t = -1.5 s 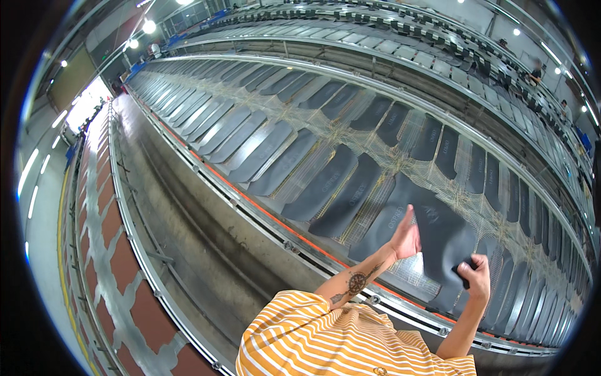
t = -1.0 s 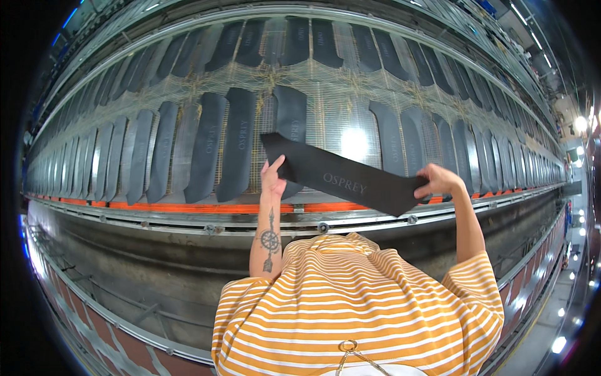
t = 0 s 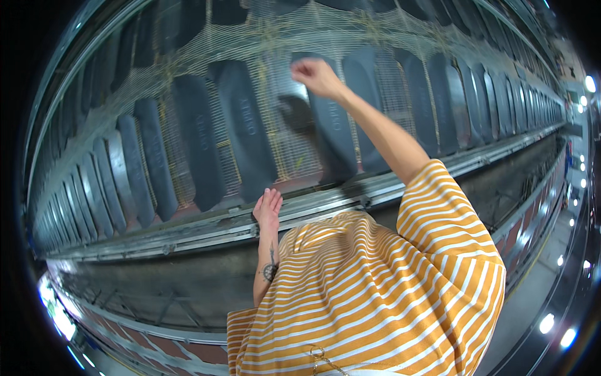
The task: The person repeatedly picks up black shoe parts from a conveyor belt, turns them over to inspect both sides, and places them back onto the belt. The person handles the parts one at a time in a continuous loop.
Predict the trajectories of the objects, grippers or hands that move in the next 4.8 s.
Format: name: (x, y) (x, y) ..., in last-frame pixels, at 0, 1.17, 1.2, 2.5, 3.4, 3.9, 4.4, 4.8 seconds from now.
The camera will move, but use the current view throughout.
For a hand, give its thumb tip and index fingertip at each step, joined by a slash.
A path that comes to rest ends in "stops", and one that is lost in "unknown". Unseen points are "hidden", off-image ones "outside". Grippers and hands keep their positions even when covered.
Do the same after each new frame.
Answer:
black OSPREY shoe panel: (331, 122) (336, 117) (335, 118) (325, 103) (311, 108) stops
black OSPREY shoe panel: (366, 103) (366, 103) (366, 103) (366, 103) (367, 113) (370, 109) (429, 123) (408, 146)
left hand: (271, 191)/(272, 191) (334, 157)/(335, 158) (334, 150)/(336, 151) (320, 182)/(319, 174) (358, 177)/(354, 174) (359, 150)/(361, 154) (395, 147)/(403, 139) (330, 124)/(328, 118)
right hand: (294, 79)/(294, 74) (352, 146)/(355, 153) (355, 137)/(357, 146) (312, 37)/(315, 35) (374, 159)/(378, 156) (377, 152)/(377, 156) (445, 155)/(439, 162) (469, 150)/(464, 141)

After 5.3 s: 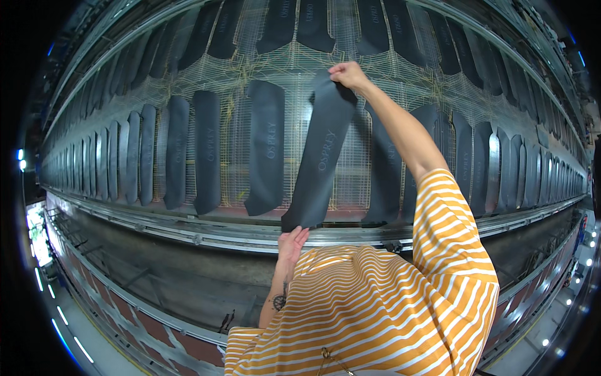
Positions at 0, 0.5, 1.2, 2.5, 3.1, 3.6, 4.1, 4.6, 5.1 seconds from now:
black OSPREY shoe panel: (322, 153) (310, 147) stops
black OSPREY shoe panel: (385, 169) (385, 169) (385, 169) (392, 165) (436, 167) (418, 174) (384, 146) (378, 150) (378, 150)
black OSPREY shoe panel: (425, 127) (425, 127) (425, 127) (425, 127) (425, 127) (425, 127) (425, 127) (425, 127) (422, 166)
left hand: (299, 229)/(298, 225) (309, 213)/(309, 212) (362, 225)/(362, 218) (371, 205)/(371, 206) (416, 196)/(416, 194) (411, 243)/(410, 232) (368, 209)/(365, 204) (363, 219)/(355, 217) (397, 213)/(391, 209)
right hand: (332, 78)/(330, 73) (359, 104)/(361, 96) (394, 205)/(402, 203) (386, 205)/(386, 208) (435, 177)/(429, 185) (407, 103)/(397, 109) (390, 84)/(386, 80) (426, 201)/(431, 196) (414, 204)/(419, 202)

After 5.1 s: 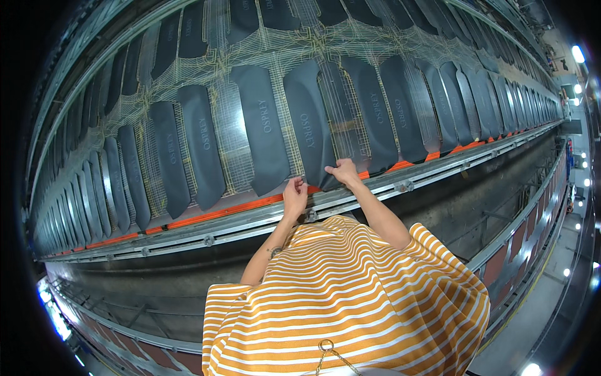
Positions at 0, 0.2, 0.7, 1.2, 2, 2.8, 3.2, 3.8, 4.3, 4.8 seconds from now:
black OSPREY shoe panel: (309, 124) (312, 121) (309, 123) (325, 112) (332, 126) (300, 115) stops
black OSPREY shoe panel: (370, 115) (370, 115) (370, 115) (370, 115) (370, 115) (370, 115) (370, 115) (370, 109) (363, 105) (389, 113)
left hand: (305, 182)/(300, 180) (299, 172)/(300, 178) (305, 172)/(307, 176) (301, 140)/(309, 142) (269, 161)/(261, 156) (317, 175)/(316, 174) (339, 177)/(337, 176) (371, 157)/(362, 159) (371, 150)/(368, 156) (387, 103)/(389, 108)
right hand: (326, 168)/(334, 165) (322, 165)/(324, 169) (318, 166)/(320, 169) (330, 129)/(337, 139) (388, 89)/(384, 85) (303, 48)/(304, 38) (391, 154)/(396, 151) (388, 146)/(390, 145) (381, 144)/(387, 150) (400, 98)/(408, 103)

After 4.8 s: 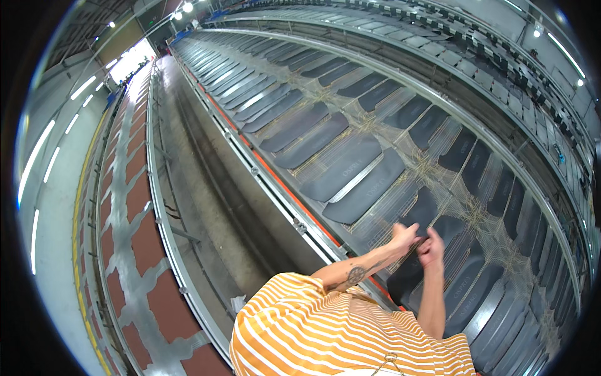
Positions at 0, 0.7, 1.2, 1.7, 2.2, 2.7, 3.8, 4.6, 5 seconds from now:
black OSPREY shoe panel: (413, 240) (413, 232) (405, 226) stops
black OSPREY shoe panel: (447, 240) (447, 240) (447, 240) (447, 240) (429, 256) (431, 252) (461, 235) (431, 284) (429, 274)
left hand: (416, 226)/(415, 232) (372, 258)/(372, 256) (370, 261)/(370, 260) (377, 275)/(377, 273) (385, 284)/(381, 281) (390, 271)/(393, 279) (424, 252)/(431, 262) (381, 297)/(381, 297) (399, 274)/(398, 275)
right hand: (429, 234)/(430, 242) (453, 201)/(450, 200) (440, 196)/(441, 196) (408, 292)/(414, 295) (407, 285)/(405, 289) (403, 287)/(398, 291) (479, 228)/(481, 243) (473, 249)/(470, 241) (433, 204)/(440, 205)

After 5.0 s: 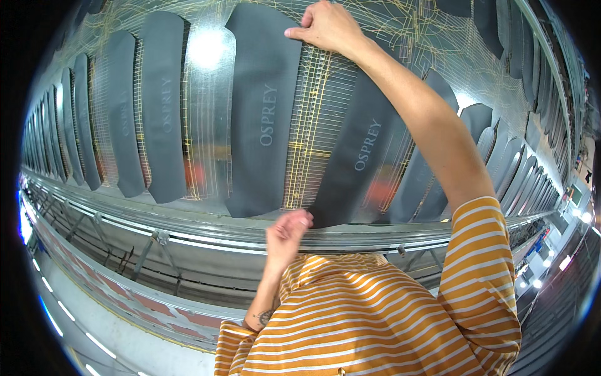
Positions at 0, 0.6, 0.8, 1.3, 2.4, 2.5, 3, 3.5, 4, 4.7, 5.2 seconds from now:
black OSPREY shoe panel: (263, 113) (247, 108) (225, 156) (226, 283) (265, 357) (266, 359) (288, 370) outside outside outside (260, 313)
left hand: (304, 220)/(305, 212) (242, 132)/(236, 112) (211, 205)/(203, 178) (228, 349)/(215, 330) outside/(266, 374) outside/(265, 374) (281, 367)/outside outside outside outside (235, 320)/(226, 273)
right hand: (292, 40)/(312, 28) (261, 69)/(271, 53) (236, 155)/(241, 55) (288, 373)/(240, 361) outside outside outside outside outside outside (325, 370)/(333, 356)

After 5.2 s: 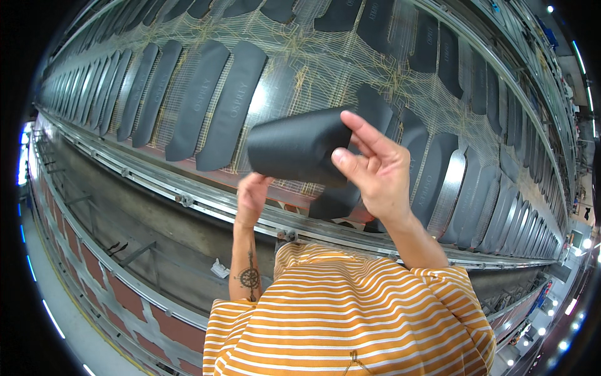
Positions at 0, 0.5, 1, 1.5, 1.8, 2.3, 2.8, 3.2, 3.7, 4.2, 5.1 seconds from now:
black OSPREY shoe panel: (300, 149) (306, 136) stops
black OSPREY shoe panel: (411, 141) (411, 141) (411, 141) (411, 141) (411, 141) (422, 191) (422, 190) (423, 181) (495, 219) (421, 176) (399, 168)
black OSPREY shoe panel: (435, 179) (435, 179) (435, 179) (435, 179) (435, 179) (435, 179) (435, 179) (435, 179) (435, 179) (435, 179) (444, 196)
left hand: (262, 198)/(269, 166) (281, 194)/(283, 187) (273, 173)/(273, 170) (280, 180)/(274, 173) (364, 223)/(362, 213) (370, 220)/(365, 216) (382, 216)/(378, 214) (398, 216)/(393, 213) (467, 245)/(462, 238) (385, 226)/(385, 223) (403, 226)/(397, 222)
right hand: (338, 154)/(344, 112) (331, 95)/(336, 69) (353, 128)/(360, 107) (403, 230)/(407, 225) (395, 226)/(394, 226) (391, 227)/(389, 228) (401, 223)/(391, 229) (404, 201)/(400, 206) (520, 176)/(492, 158) (436, 127)/(434, 123) (413, 226)/(419, 223)

